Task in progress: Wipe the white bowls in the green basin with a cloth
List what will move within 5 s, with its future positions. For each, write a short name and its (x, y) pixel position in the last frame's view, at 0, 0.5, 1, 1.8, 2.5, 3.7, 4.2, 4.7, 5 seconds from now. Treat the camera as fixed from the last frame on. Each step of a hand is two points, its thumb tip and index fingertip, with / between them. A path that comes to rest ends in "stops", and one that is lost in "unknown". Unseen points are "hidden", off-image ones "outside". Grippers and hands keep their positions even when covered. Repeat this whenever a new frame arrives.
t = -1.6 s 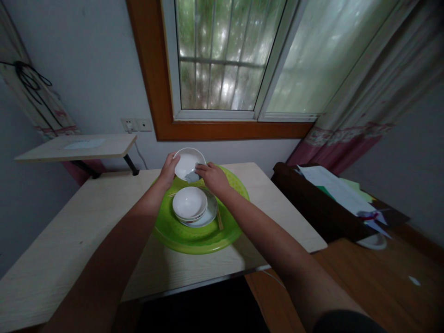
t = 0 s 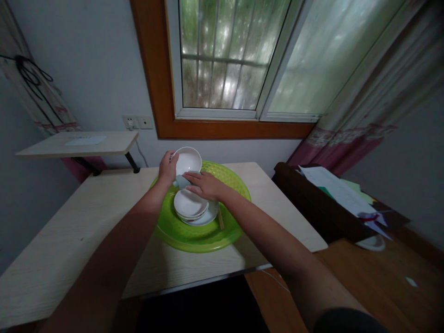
white bowl with red pattern: (187, 162) (186, 162) (187, 163) (189, 165) (189, 164) (189, 163) (189, 164) (190, 167) (197, 164)
gray-blue cloth: (184, 181) (192, 174) (182, 183) (196, 175) (197, 167) (200, 160) (199, 163) (198, 173) (208, 169)
right hand: (187, 188)/(183, 176) (194, 179)/(193, 170) (189, 188)/(183, 176) (198, 176)/(197, 175) (190, 181)/(190, 177) (200, 176)/(195, 172) (198, 178)/(197, 177) (195, 178)/(194, 174) (202, 166)/(204, 166)

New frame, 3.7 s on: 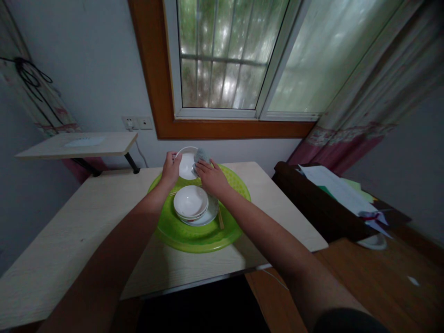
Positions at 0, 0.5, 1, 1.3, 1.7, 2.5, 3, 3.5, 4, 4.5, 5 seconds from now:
white bowl with red pattern: (189, 163) (188, 165) (189, 167) (197, 165) (199, 166) (195, 164) (193, 161) stops
gray-blue cloth: (200, 160) (199, 163) (198, 173) (207, 169) (212, 170) (211, 169) (207, 166) (197, 158) (201, 168) (197, 167) (200, 171)
right hand: (200, 176)/(194, 172) (198, 178)/(197, 177) (195, 178)/(193, 175) (202, 166)/(204, 166) (211, 158)/(211, 162) (211, 157)/(205, 157) (206, 161)/(204, 151) (196, 172)/(186, 163) (199, 165)/(197, 151) (195, 171)/(189, 158) (201, 164)/(197, 153)

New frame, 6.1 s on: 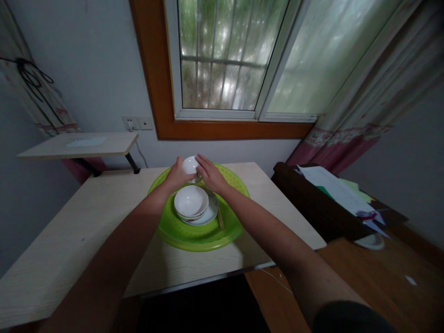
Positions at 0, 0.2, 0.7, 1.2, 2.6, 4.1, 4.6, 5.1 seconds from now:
gray-blue cloth: (199, 174) (202, 175) (198, 160) (203, 173) (198, 163) (197, 164) (198, 166) (202, 166)
right hand: (197, 167)/(193, 158) (200, 165)/(198, 157) (196, 177)/(183, 168) (203, 164)/(200, 156) (197, 170)/(193, 156) (199, 166)/(196, 154) (200, 166)/(196, 155) (204, 161)/(201, 154)

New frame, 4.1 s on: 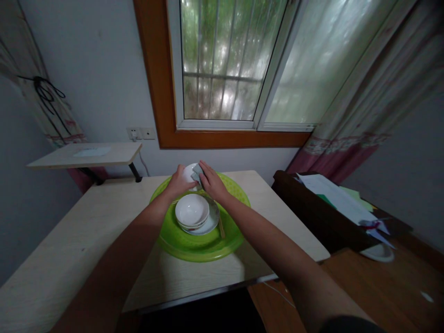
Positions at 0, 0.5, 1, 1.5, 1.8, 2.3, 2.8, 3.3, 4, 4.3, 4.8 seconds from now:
gray-blue cloth: (198, 173) (199, 175) (203, 175) (196, 173) (202, 172) (205, 173) (202, 175) (209, 170) (211, 173) (210, 174) (200, 173)
right hand: (200, 175)/(197, 164) (200, 175)/(197, 165) (205, 171)/(202, 163) (197, 178)/(191, 166) (204, 171)/(201, 162) (202, 173)/(205, 161) (200, 181)/(201, 163) (210, 170)/(209, 163) (213, 169)/(214, 169) (210, 170)/(209, 171) (204, 170)/(199, 169)

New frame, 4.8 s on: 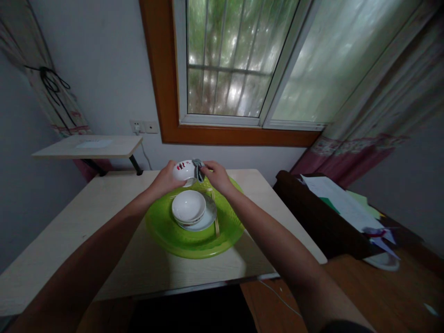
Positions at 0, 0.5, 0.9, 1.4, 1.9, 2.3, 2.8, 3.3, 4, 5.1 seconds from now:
gray-blue cloth: (198, 169) (183, 169) (196, 173) (183, 173) (192, 173) (185, 171) (185, 170) (194, 179) (191, 170) (199, 174)
left hand: (186, 182)/(180, 169) (184, 186)/(175, 174) (183, 189)/(177, 176) (183, 188)/(176, 176) (183, 188)/(177, 176) (183, 188)/(177, 176) (183, 185)/(174, 173) (178, 176)/(165, 168) (184, 186)/(176, 174) (183, 189)/(178, 176)
right hand: (202, 167)/(197, 166) (186, 182)/(176, 174) (198, 174)/(192, 170) (187, 185)/(176, 176) (195, 176)/(189, 168) (190, 180)/(181, 172) (190, 182)/(181, 173) (196, 177)/(189, 170) (193, 176)/(186, 167) (199, 173)/(195, 166)

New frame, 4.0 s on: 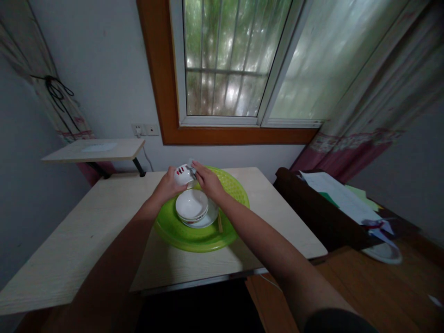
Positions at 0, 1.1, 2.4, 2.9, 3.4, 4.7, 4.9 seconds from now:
gray-blue cloth: (193, 169) (201, 173) (192, 171) (190, 168) (200, 177) (196, 178) (199, 176)
right hand: (195, 175)/(188, 167) (201, 172)/(197, 165) (192, 178)/(189, 165) (190, 178)/(184, 169) (197, 171)/(196, 165) (195, 180)/(197, 175) (193, 181)/(199, 173)

